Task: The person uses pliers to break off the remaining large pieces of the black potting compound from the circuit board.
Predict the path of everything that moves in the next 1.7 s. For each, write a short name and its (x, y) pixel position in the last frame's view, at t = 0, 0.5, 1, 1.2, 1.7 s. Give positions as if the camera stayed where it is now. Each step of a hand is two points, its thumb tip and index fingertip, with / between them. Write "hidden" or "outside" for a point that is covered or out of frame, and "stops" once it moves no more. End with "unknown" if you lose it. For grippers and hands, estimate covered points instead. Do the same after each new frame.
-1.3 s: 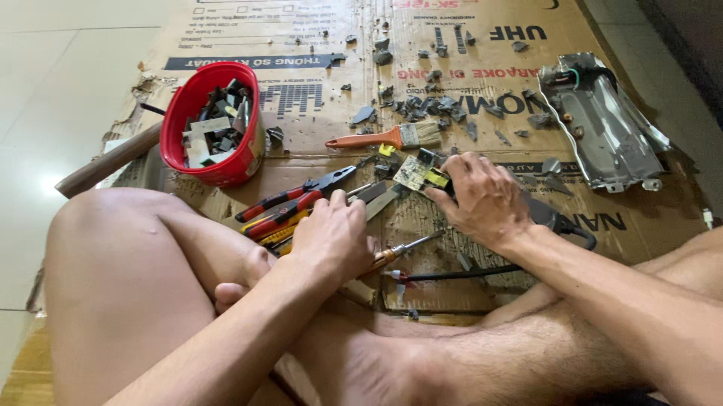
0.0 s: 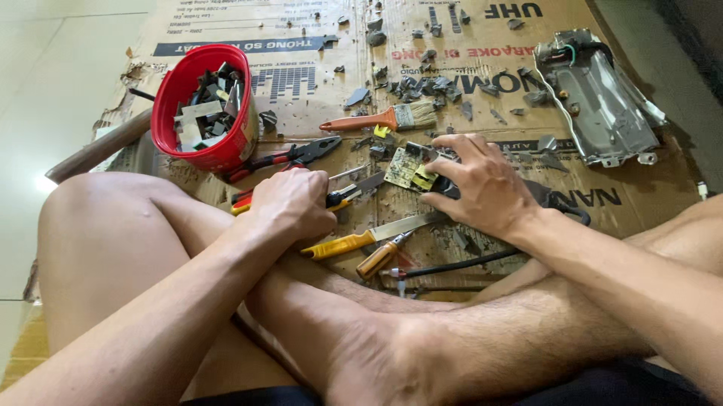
red and black pliers: (289, 160) (287, 161) (292, 159) (298, 154) (368, 198)
left hand: (327, 219)/(313, 203) (334, 218)/(316, 200) (293, 173)/(279, 174) (300, 163)/(277, 177) (373, 215)/(375, 230)
right hand: (426, 194)/(433, 173) (416, 191)/(423, 166) (429, 188)/(435, 165) (434, 177)/(438, 159) (436, 179)/(441, 159)

